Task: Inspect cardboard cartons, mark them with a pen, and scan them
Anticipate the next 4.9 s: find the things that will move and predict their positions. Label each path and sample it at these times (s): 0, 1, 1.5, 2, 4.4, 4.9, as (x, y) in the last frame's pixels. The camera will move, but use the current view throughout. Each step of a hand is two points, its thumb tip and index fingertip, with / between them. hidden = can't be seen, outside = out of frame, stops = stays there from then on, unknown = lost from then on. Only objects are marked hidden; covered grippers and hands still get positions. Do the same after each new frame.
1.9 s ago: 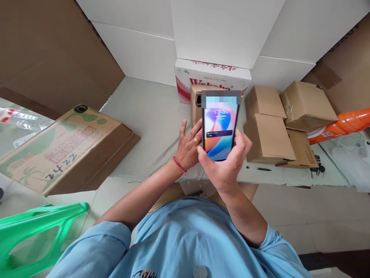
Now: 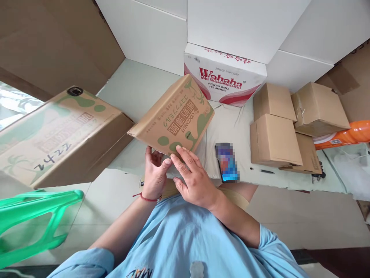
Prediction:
green-printed coconut carton: (173, 117) (208, 168) (289, 145) (350, 175) (337, 195) (337, 195)
coconut carton marked 2422: (64, 141) (64, 141) (64, 141) (64, 141) (100, 147) (169, 200)
left hand: (169, 158)/(160, 144) (161, 174)/(176, 165) (187, 151)/(193, 138) (157, 157)/(157, 161) (51, 165)/(91, 160) (126, 240)/(143, 211)
right hand: (175, 176)/(168, 154) (262, 198)/(236, 157) (325, 197)/(314, 178) outside/(364, 191) (160, 154)/(163, 144) (208, 225)/(205, 206)

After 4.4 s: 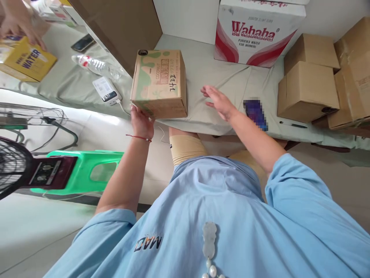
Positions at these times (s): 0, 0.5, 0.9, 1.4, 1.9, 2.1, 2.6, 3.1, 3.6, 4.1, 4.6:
coconut carton marked 2422: (160, 83) (213, 118) (226, 115) (230, 119) (238, 113) (240, 110) (234, 100) (213, 115) (211, 115) (218, 113) (220, 111)
left hand: (130, 99)/(148, 106) (183, 142)/(189, 137) unknown
right hand: (203, 86)/(200, 90) (244, 138)/(237, 136) (257, 144)/(251, 140) (246, 145)/(241, 139) (242, 152)/(247, 140) (246, 146)/(251, 138) (251, 133)/(250, 130) (245, 134)/(236, 133) (239, 138)/(236, 131) (258, 129)/(241, 127) (266, 128)/(243, 130)

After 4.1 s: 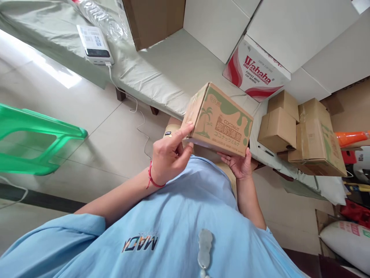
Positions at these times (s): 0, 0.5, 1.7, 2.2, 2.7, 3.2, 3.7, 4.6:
coconut carton marked 2422: (219, 122) (221, 121) (225, 125) (224, 119) (225, 110) (225, 109) (230, 111) (232, 114)
black marker pen: (269, 153) (269, 153) (269, 153) (269, 153) (269, 153) (276, 144) (286, 131) (227, 100)
left hand: (189, 144)/(196, 127) (205, 155)/(218, 138) (183, 99)/(191, 102) (181, 112)/(192, 115) (193, 134)/(194, 122) (204, 131)/(199, 92) (213, 129)/(209, 98) (212, 128)/(211, 99)
right hand: (246, 146)/(231, 141) (252, 148)/(232, 144) (247, 148)/(247, 142) (247, 136)/(243, 147) (248, 134)/(245, 131) (262, 155)/(261, 151) (284, 125)/(282, 127) (230, 88)/(221, 104)

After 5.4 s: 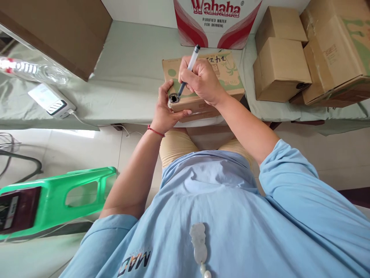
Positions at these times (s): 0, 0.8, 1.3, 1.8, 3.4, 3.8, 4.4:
black smartphone: (245, 103) (245, 103) (245, 103) (245, 103) (240, 80) (190, 75) (198, 70)
coconut carton marked 2422: (205, 85) (204, 83) (198, 87) (198, 97) (212, 78) (215, 78) (218, 78)
black marker pen: (188, 72) (184, 76) (279, 102) (284, 111) hidden hidden hidden
left hand: (191, 115)/(173, 82) (190, 116)/(171, 83) (187, 120)/(164, 88) (183, 124)/(174, 113) (196, 104)/(184, 94) unknown
right hand: (172, 69)/(185, 79) (172, 80)/(179, 87) (271, 97)/(267, 93) (274, 114)/(280, 106) (235, 103)/(249, 83) (188, 103)/(204, 70) (192, 100)/(213, 67)

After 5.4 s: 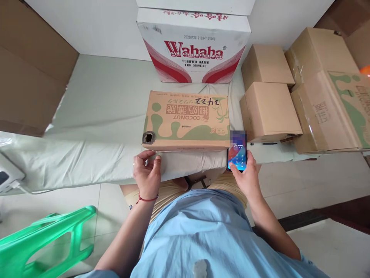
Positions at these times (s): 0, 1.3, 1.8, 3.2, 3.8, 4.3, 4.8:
coconut carton marked 2422: (188, 120) (175, 130) (154, 145) hidden hidden (63, 78) (63, 78)
left hand: (159, 156)/(152, 154) (157, 182)/(176, 183) (141, 194)/(166, 183) unknown
right hand: (229, 162)/(245, 151) (221, 117)/(212, 109) (203, 139)/(196, 127) (207, 190)/(202, 184) (203, 191)/(199, 187) (206, 185)/(202, 184) (259, 165)/(255, 168)

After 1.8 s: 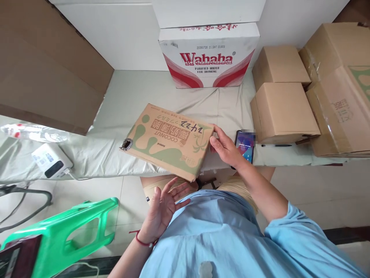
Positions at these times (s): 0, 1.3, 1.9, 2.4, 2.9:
coconut carton marked 2422: (168, 142) hidden hidden (103, 88) (103, 88)
right hand: (212, 137)/(206, 127) (215, 188)/(211, 181) (212, 188)/(208, 184) (215, 183)/(211, 182) (269, 166)/(266, 169)

